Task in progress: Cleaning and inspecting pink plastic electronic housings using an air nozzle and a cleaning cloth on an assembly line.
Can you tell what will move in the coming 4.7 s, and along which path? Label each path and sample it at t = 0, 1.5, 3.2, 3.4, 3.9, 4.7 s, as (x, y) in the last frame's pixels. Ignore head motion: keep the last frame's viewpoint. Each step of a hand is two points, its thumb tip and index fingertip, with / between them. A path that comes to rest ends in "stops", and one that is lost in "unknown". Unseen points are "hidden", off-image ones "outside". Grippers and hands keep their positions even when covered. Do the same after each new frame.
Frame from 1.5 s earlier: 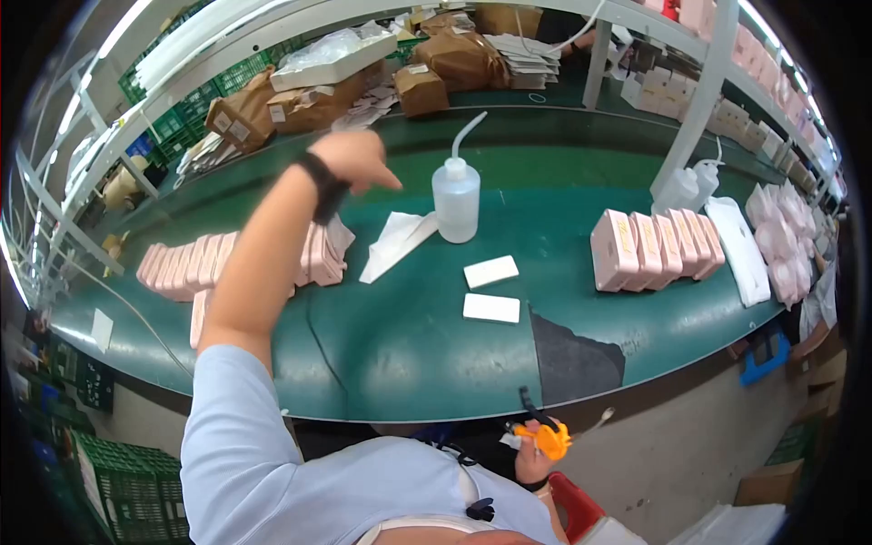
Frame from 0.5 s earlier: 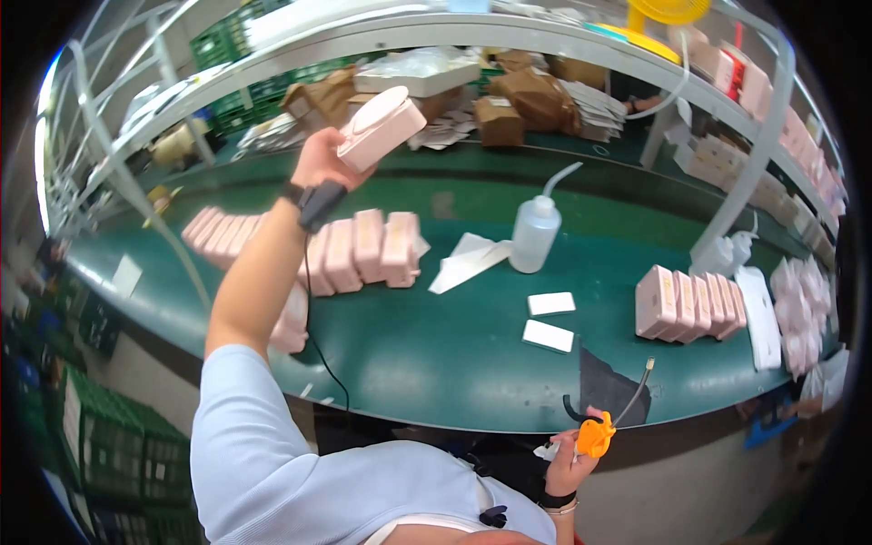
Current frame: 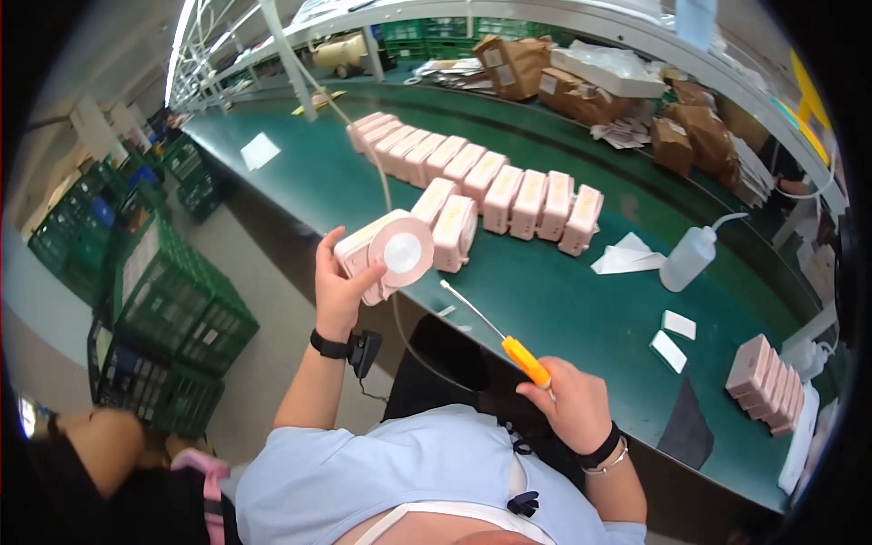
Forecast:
orange air blow gun: (526, 361) (566, 399) (651, 427) stops
white cleaning cloth: hidden hidden (576, 390) (613, 352) (556, 317) (555, 303)
pink plastic housing: (386, 255) (342, 298) (528, 315) (509, 322) (509, 353) (501, 339)
left hand: (384, 264)/(346, 224) (348, 311)/(370, 303) (502, 306)/(534, 324) (480, 302)/(512, 325) (465, 331)/(513, 329) (480, 306)/(515, 319)
right hand: (518, 394)/(542, 376) (556, 426)/(573, 410) (571, 377)/(579, 362) (623, 358)/(633, 346) (552, 347)/(539, 329) (521, 357)/(534, 321)

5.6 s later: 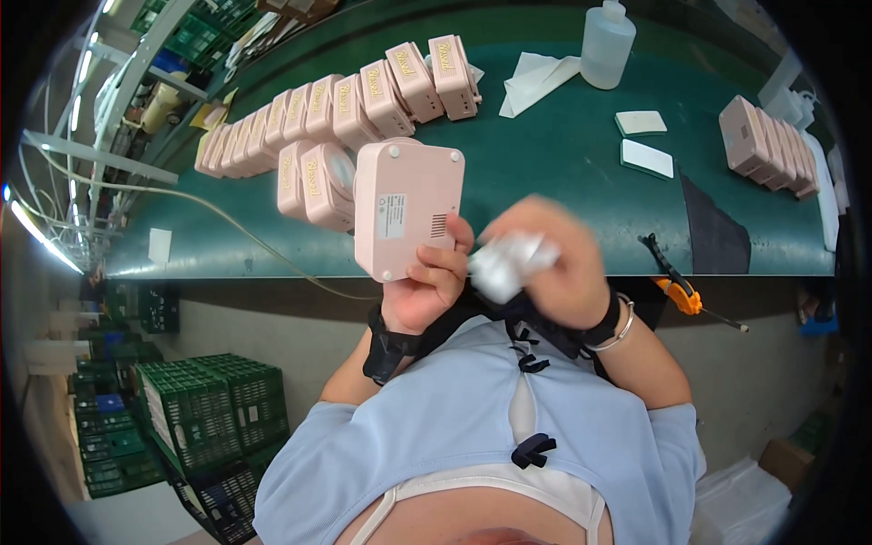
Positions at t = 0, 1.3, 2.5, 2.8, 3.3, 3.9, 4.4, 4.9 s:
orange air blow gun: (680, 293) (680, 293) (680, 293) (680, 293) (679, 298) (534, 359) (340, 382) (341, 325)
white cleaning cloth: (508, 264) (555, 296) (696, 134) (614, 340) (634, 316) hidden hidden hidden
pink plastic housing: (407, 208) (485, 177) (719, 119) (724, 127) stops
pink plastic housing: (454, 75) (454, 75) (454, 75) (450, 82) (486, 63) (382, 280) (320, 353) (322, 356)
left hand: (414, 218)/(446, 210) (438, 173)/(503, 167) (500, 146)/(487, 109) (465, 60)/(421, 48) (504, 78)/(469, 57) (351, 274)/(363, 251) (302, 350)/(306, 322) (309, 360)/(328, 338)
right hand: (514, 246)/(498, 234) (547, 295)/(530, 265) (711, 129)/(698, 107) (617, 313)/(606, 296) (666, 286)/(668, 277) (562, 346)/(578, 307) (427, 358)/(457, 319) (423, 332)/(463, 290)

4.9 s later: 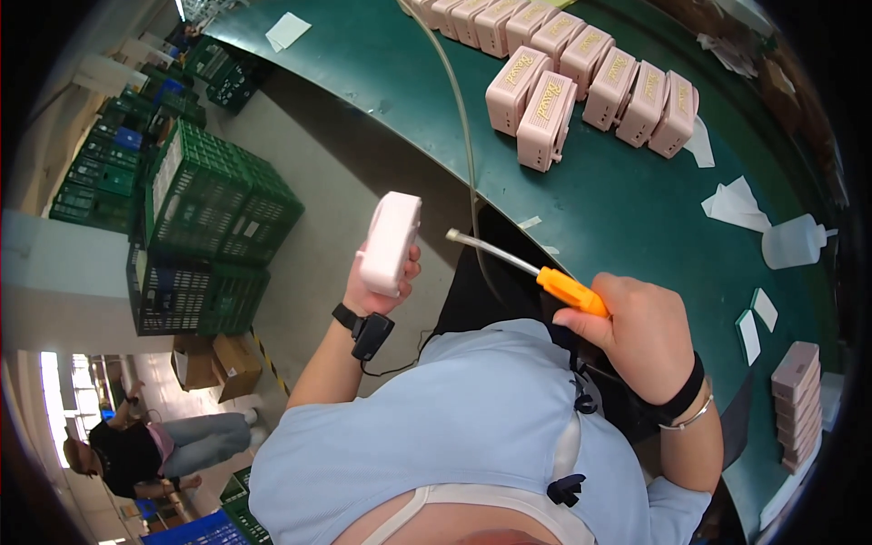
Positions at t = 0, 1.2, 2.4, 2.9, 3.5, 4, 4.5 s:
orange air blow gun: (571, 292) (699, 444) (690, 449) (690, 449) (690, 449) (684, 444) (708, 449)
pink plastic housing: (390, 243) (566, 250) (789, 357) (796, 346) stops
pink plastic housing: hidden hidden (696, 44) (696, 44) (676, 38) (761, 54) (518, 234)
left hand: (377, 238)/(412, 232) (547, 203)/(586, 226) (807, 352)/(814, 311) (722, 57)/(696, 29) (665, 42)/(660, 36) (705, 2)/(721, 17) (486, 207)/(507, 180)
right hand: (558, 326)/(608, 319) (693, 426)/(684, 425) (632, 487)/(638, 477) (626, 456)/(625, 454) (615, 464)/(613, 463) (658, 406)/(664, 401) (666, 422)/(668, 409)

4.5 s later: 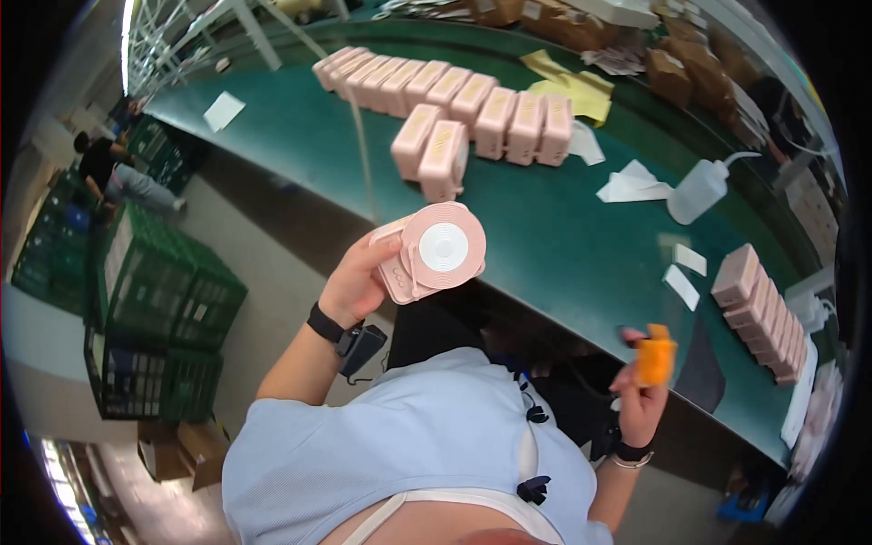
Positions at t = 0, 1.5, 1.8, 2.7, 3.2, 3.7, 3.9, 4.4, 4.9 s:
orange air blow gun: (654, 360) (479, 295) (481, 292) (558, 340) (669, 379) (661, 400) stops
white cleaning cloth: hidden hidden hidden hidden (623, 396) (583, 419) (636, 319) (541, 271) (588, 371)
pink plastic housing: (429, 252) (361, 320) (336, 312) (353, 274) (485, 241) (552, 251) (565, 257) (570, 245) (650, 242)
left hand: (399, 236)/(415, 216) (337, 310)/(355, 288) (321, 313)/(344, 312) (360, 286)/(377, 287) (468, 249)/(493, 260) (497, 227)/(534, 252) (512, 230)/(547, 255) (518, 243)/(551, 260) (620, 234)/(624, 217)
right hand: (620, 380)/(618, 369) (513, 350)/(549, 325) (506, 352)/(544, 328) (547, 380)/(564, 357) (656, 376)/(660, 380) (625, 389)/(612, 384) (656, 326)/(669, 311) (501, 320)/(500, 298) (601, 353)/(598, 345)

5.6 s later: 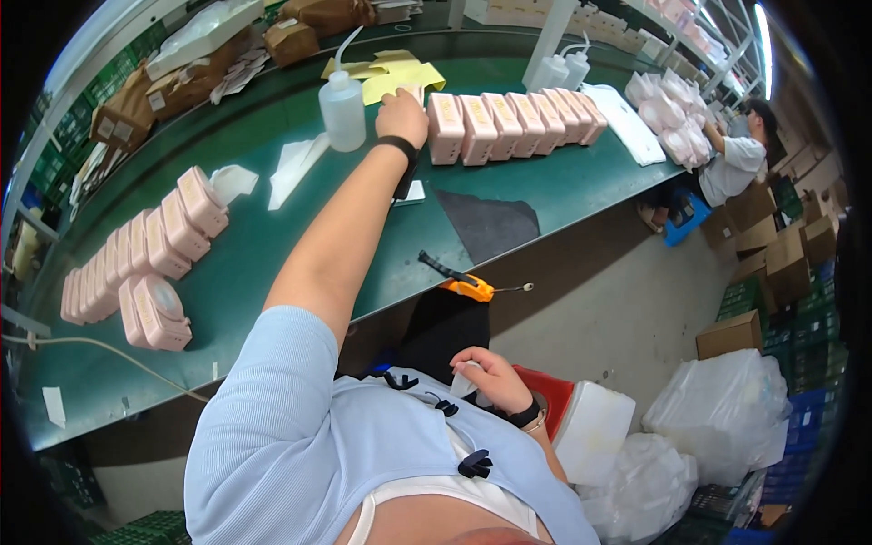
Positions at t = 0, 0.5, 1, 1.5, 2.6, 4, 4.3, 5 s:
orange air blow gun: (469, 286) (469, 286) (469, 286) (469, 286) (469, 286) (335, 373) (291, 385) (279, 374)
white cleaning cloth: (463, 381) (454, 375) (459, 372) (467, 377) (447, 330) hidden hidden hidden
pink plastic housing: (409, 112) (419, 127) (419, 127) (428, 124) (438, 129) stops
pink plastic housing: (203, 200) (203, 200) (203, 200) (203, 200) (202, 200) (221, 417) (211, 440) (224, 469)
white rectangular sponge pad: (394, 168) (400, 171) (319, 174) stops
white rectangular sponge pad: (411, 192) (405, 190) (310, 193) (321, 195) stops
left hand: (422, 116)/(400, 98) (407, 202)/(402, 155) (408, 186)/(394, 126) (448, 158)/(429, 113) (222, 180)/(190, 184) (201, 420)/(197, 409) (221, 463)/(194, 435) (192, 472)/(193, 435)
right hand: (459, 367)/(453, 365) (453, 357)/(446, 358) (451, 353)/(445, 354) (462, 355)/(456, 356) (461, 300)/(460, 282) (340, 397)/(347, 363) (288, 407)/(299, 369) (282, 394)/(297, 355)

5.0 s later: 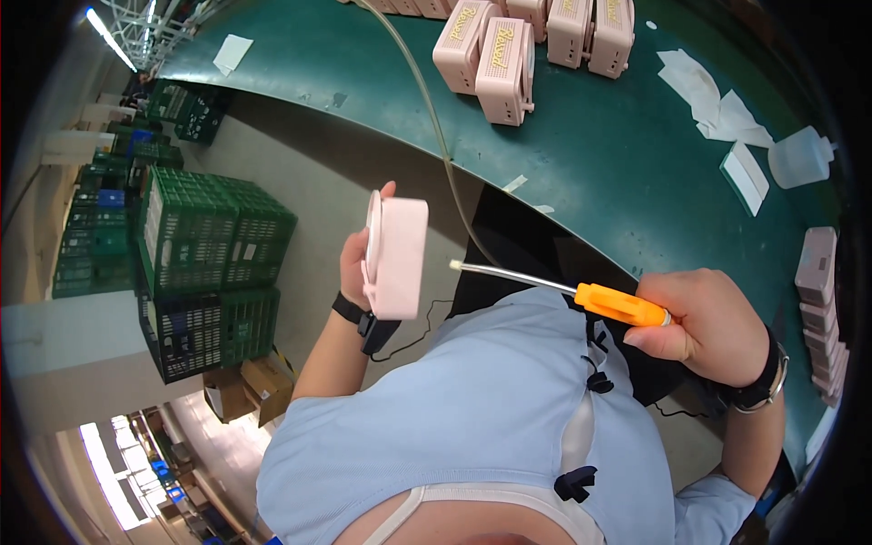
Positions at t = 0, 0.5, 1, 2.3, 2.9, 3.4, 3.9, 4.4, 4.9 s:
orange air blow gun: (620, 305) (594, 292) (598, 306) (738, 407) stops
white cleaning cloth: hidden hidden hidden (660, 395) (650, 242) (592, 251) (694, 369) hidden hidden
pink plastic housing: (395, 256) (375, 248) (352, 229) (560, 213) (572, 224) (603, 226) (704, 252) (759, 366) hidden
left hand: (362, 236)/(400, 198) (384, 238)/(410, 229) (356, 225)/(376, 213) (582, 201)/(632, 221) (580, 221)/(610, 248) (596, 221)/(636, 247) (699, 209)/(704, 203) (755, 322)/(755, 298) unknown
right hand: (622, 347)/(658, 320) (595, 336)/(629, 308) (597, 350)/(631, 328) (699, 379)/(693, 374) (608, 304)/(624, 256) (553, 319)/(564, 268) (696, 357)/(725, 324) (733, 407)/(769, 399) unknown

